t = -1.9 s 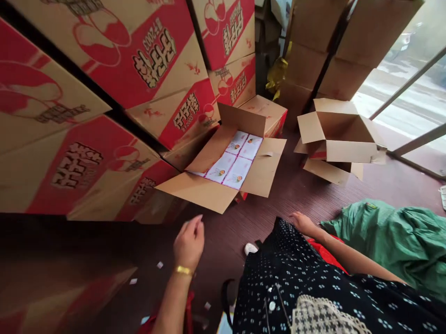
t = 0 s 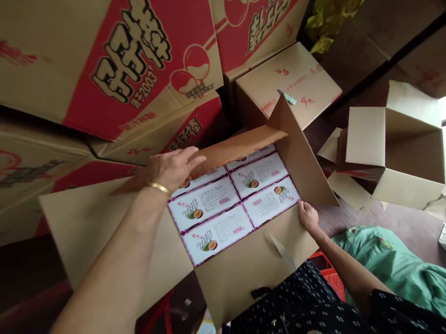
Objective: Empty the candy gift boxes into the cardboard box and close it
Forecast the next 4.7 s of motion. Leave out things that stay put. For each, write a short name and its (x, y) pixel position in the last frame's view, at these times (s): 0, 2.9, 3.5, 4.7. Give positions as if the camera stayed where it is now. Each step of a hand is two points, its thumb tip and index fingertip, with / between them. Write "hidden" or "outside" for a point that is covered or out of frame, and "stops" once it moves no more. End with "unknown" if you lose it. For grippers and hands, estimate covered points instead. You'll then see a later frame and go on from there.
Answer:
open cardboard carton of white and purple candy boxes: (233, 201) (204, 213) (226, 218) (221, 224)
left hand: (204, 163)/(199, 153) (137, 195)/(118, 182) (202, 168)/(201, 167) (183, 235)/(171, 228)
right hand: (299, 200)/(298, 210) (304, 176)/(302, 183) (290, 199)/(287, 202) (288, 179)/(291, 180)

